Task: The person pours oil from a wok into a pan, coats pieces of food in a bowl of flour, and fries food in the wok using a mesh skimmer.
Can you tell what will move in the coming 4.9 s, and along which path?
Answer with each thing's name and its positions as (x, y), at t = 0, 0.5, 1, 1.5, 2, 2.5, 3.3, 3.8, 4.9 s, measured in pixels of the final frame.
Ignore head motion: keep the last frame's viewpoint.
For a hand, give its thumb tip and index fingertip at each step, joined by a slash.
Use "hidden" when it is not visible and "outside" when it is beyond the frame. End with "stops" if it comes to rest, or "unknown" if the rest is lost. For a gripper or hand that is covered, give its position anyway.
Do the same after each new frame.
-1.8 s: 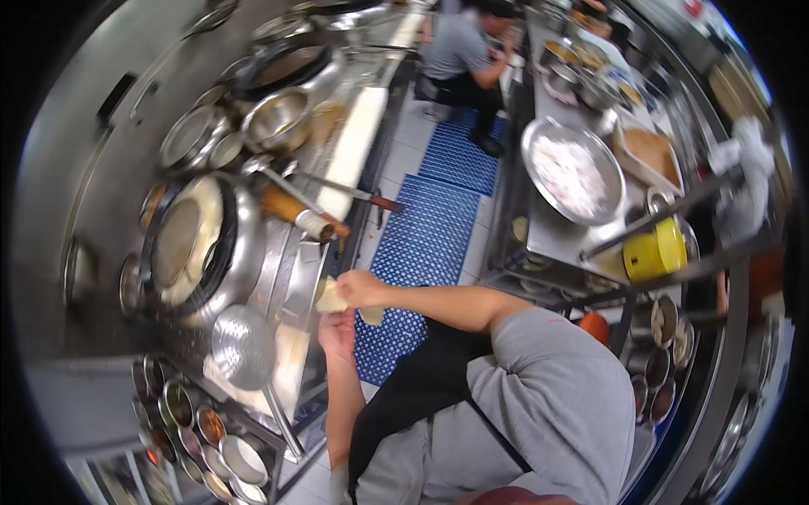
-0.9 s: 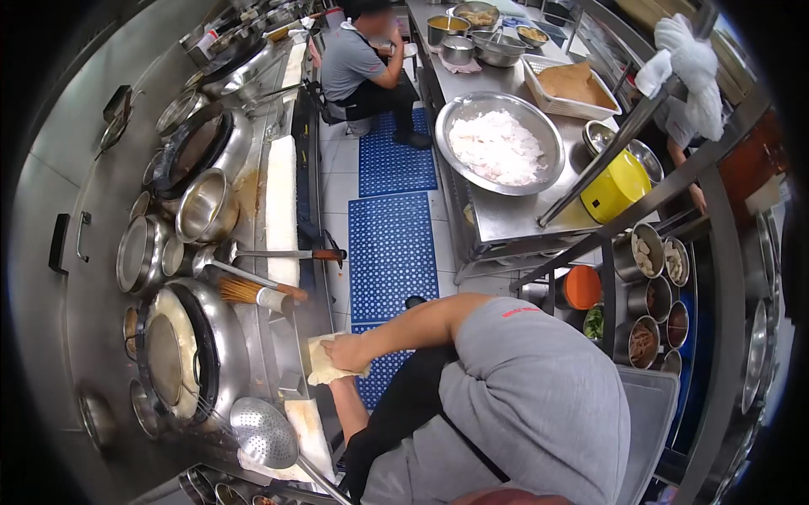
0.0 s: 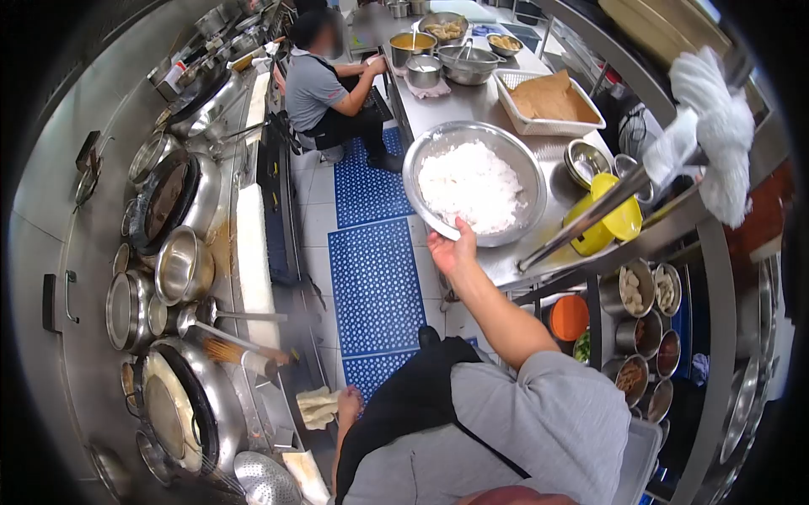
yellow cloth: (317, 407) (317, 407) (317, 407) (317, 407) (317, 407) (317, 407) (314, 397) (325, 377) (329, 407)
large steel bowl of floured food: (474, 183) (516, 178) stops
metal spatula with dark wooden handle: (253, 316) (253, 316) (253, 316) (257, 324) (247, 340) stops
left hand: (356, 392)/(352, 384) (357, 367)/(354, 364) (337, 358)/(342, 357) (283, 324)/(292, 323) (312, 344)/(316, 342) (318, 415)/(315, 415) (306, 421)/(309, 411) (306, 410)/(308, 399) (306, 414)/(308, 403)
right hand: (459, 216)/(444, 212) (483, 190)/(460, 193) (420, 226)/(418, 225) (419, 236)/(418, 233) (415, 233)/(417, 233) (418, 234)/(420, 234) (303, 410)/(306, 406) (295, 425)/(297, 420) (296, 434)/(310, 445)

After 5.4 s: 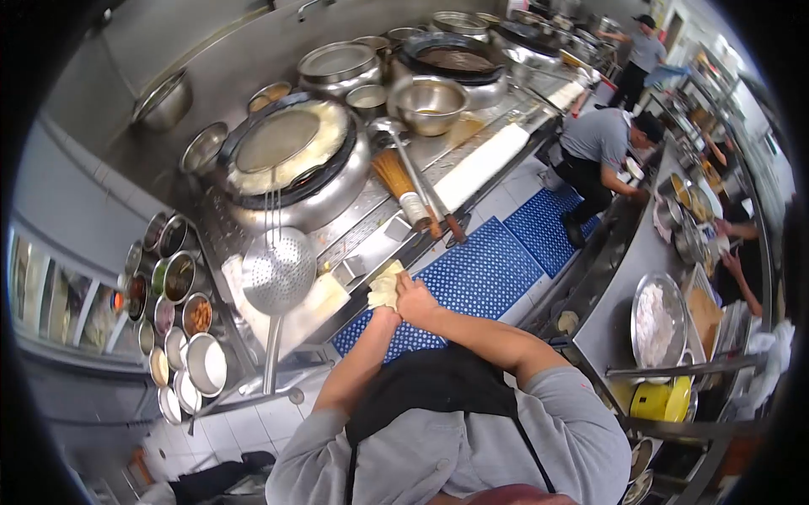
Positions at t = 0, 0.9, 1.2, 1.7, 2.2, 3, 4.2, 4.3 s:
mesh skimmer with wire handle: (276, 140) (276, 140) (276, 137) (314, 71) (404, 83) (428, 93) stops
long steel ladle with wooden handle: (415, 179) (415, 179) (415, 179) (415, 179) (415, 179) (415, 179) (414, 162) (406, 169)
left hand: (390, 276)/(399, 276) (316, 283)/(326, 279) (266, 206)/(277, 203) (327, 156)/(338, 156) (426, 150)/(410, 141) (412, 208)/(408, 195) (304, 318)/(301, 308) (330, 307)/(328, 299)
right hand: (402, 306)/(402, 294) (415, 320)/(420, 320) (445, 331)/(450, 335) (489, 340)/(487, 342) (512, 358)/(511, 360) (492, 267)/(487, 271) (427, 206)/(428, 205) (423, 220)/(424, 219)

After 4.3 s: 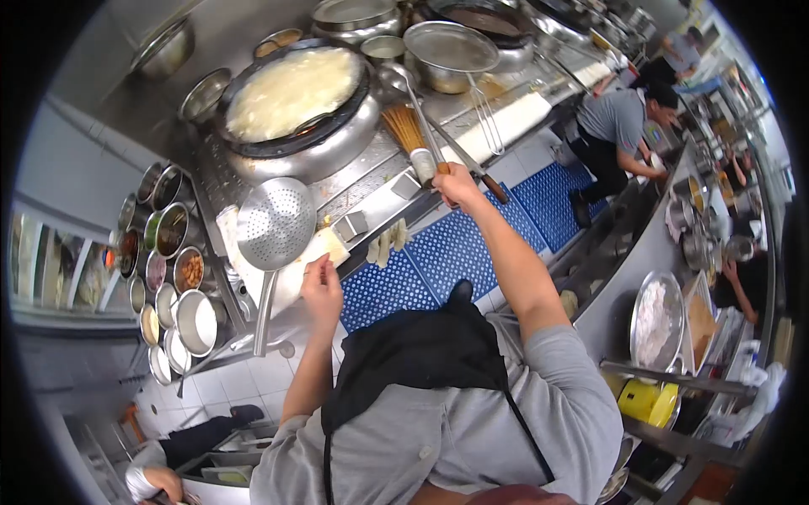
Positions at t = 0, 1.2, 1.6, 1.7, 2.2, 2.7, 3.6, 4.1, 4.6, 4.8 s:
long steel ladle with wooden handle: (422, 124) (566, 129) (596, 153) (598, 154) (597, 159) (611, 147) (575, 57) (579, 32) (570, 31) (553, 4)
bunched pale yellow cloth: (568, 303) (568, 303) (570, 294) (571, 292) (574, 280) (573, 174) (501, 90) (540, 66) (542, 47) (529, 37)
left hand: (328, 266)/(328, 257) (534, 234)/(540, 228) (580, 289)/(584, 286) (573, 295)/(576, 293) (572, 276)/(568, 274) (576, 173)/(577, 174) (504, 87)/(487, 77) (542, 62)/(533, 59) (530, 32)/(536, 42) (518, 27)/(526, 34)
right hand: (436, 180)/(436, 179) (561, 197)/(561, 197) (595, 206)/(594, 208) (601, 209)/(600, 210) (604, 215)/(600, 218) (603, 204)/(603, 203) (591, 99)/(588, 97) (584, 55)/(582, 55) (576, 47)/(574, 44) (564, 19)/(562, 18)

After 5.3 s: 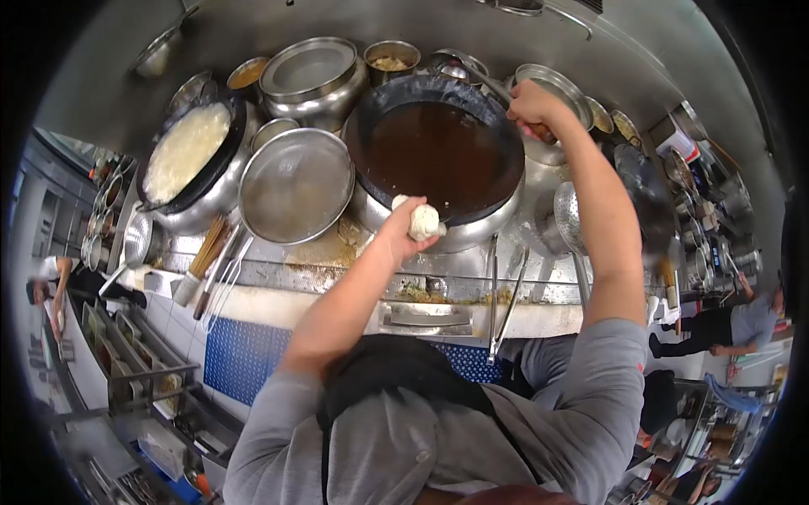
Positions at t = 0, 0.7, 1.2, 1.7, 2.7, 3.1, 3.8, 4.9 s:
long steel ladle with wooden handle: (493, 88) (485, 84) (472, 89) (413, 94) (381, 98) (362, 99) (316, 90) (379, 47)
bunched pale yellow cloth: (422, 221) (420, 223) (390, 242) (358, 268) (349, 279) (349, 279) (339, 279) (364, 264)
black wok: (434, 149) (441, 151) (435, 152) (411, 159) (406, 162) (408, 159) (406, 145) (412, 146)
left hand: (424, 195)/(428, 201) (418, 206)/(419, 203) (387, 223)/(390, 220) (352, 250)/(356, 249) (341, 261)/(345, 261) (339, 259)/(345, 260) (329, 256)/(333, 264) (364, 242)/(367, 250)
right hand: (515, 114)/(519, 116) (519, 111)/(519, 109) (514, 115)/(514, 106) (472, 127)/(474, 121) (440, 127)/(438, 115) (423, 124)/(421, 116) (368, 107)/(378, 100) (455, 116)/(451, 85)

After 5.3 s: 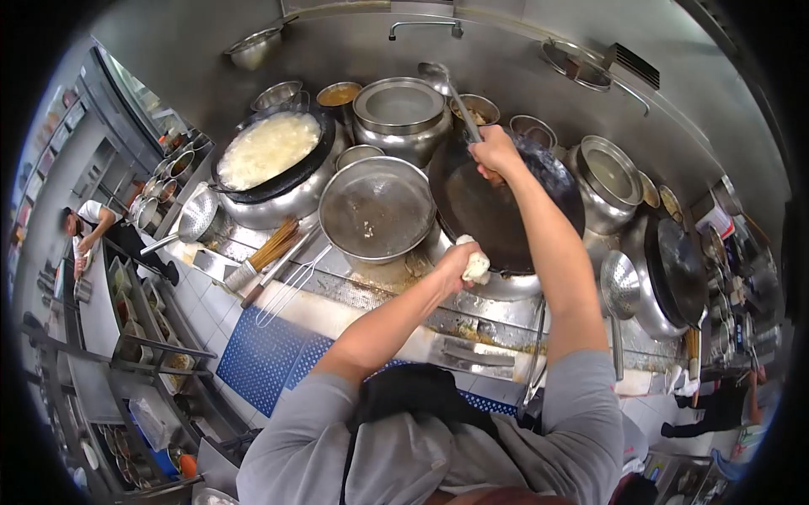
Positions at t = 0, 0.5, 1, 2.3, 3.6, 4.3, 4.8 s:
mesh skimmer with wire handle: (377, 207) (377, 207) (377, 207) (422, 79) (379, 204) stops
long steel ladle with wooden handle: (461, 110) (432, 118) (474, 153) (551, 256) (464, 164) (391, 111) (464, 141)
bunched pale yellow cloth: (475, 264) (474, 265) (336, 279) (368, 196) (383, 345) (256, 338) (253, 393)
left hand: (480, 249)/(483, 255) (486, 235)/(492, 245) (338, 277)/(332, 270) (388, 194)/(386, 180) (368, 344)/(381, 338) (250, 328)/(263, 323) (254, 382)/(253, 386)
right hand: (479, 148)/(475, 149) (445, 115)/(445, 122) (490, 163)/(478, 168) (553, 311)/(561, 289) (442, 214)/(452, 199) (391, 108)/(390, 110) (467, 150)/(456, 151)

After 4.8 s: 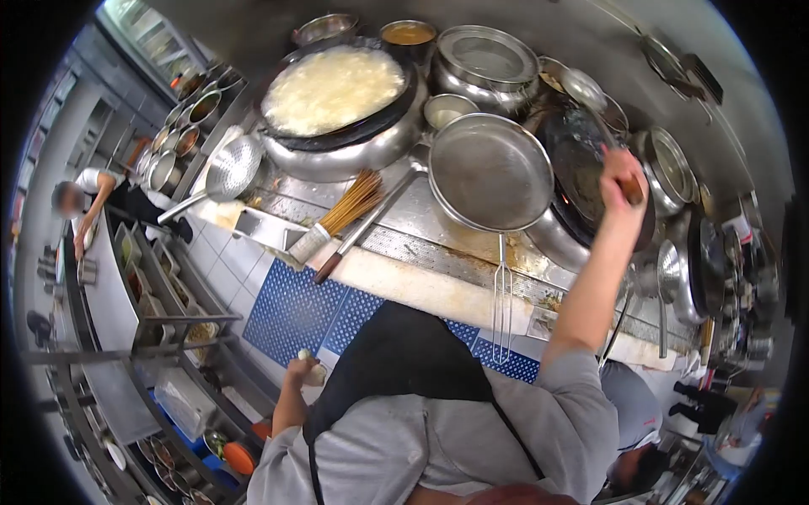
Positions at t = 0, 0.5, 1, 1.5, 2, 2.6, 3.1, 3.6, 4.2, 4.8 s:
mesh skimmer with wire handle: (490, 172) (490, 172) (490, 172) (490, 172) (490, 172) (366, 54) (373, 50) (355, 71) (299, 42) (309, 28)
long steel ladle with wooden handle: (603, 130) (614, 196) (459, 149) (383, 224) (383, 233) stops
bunched pale yellow cloth: (311, 370) (313, 326) (267, 310) (261, 293) (241, 288) (261, 231) stops
left hand: (316, 360)/(313, 363) (321, 319)/(315, 319) (267, 303)/(262, 301) (260, 287)/(259, 288) (240, 283)/(245, 285) (235, 240)/(237, 215) (200, 289)/(198, 290) (205, 266)/(207, 265) (205, 291)/(205, 292) (207, 274)/(209, 273)
right hand: (626, 152)/(614, 147) (607, 229)/(609, 225) (418, 213)/(453, 190) (349, 280)/(370, 265) (489, 320)/(517, 304) (280, 202)/(293, 189) (319, 157)/(331, 151) (304, 154)/(304, 160) (243, 157)/(249, 168) (242, 149)/(250, 156)

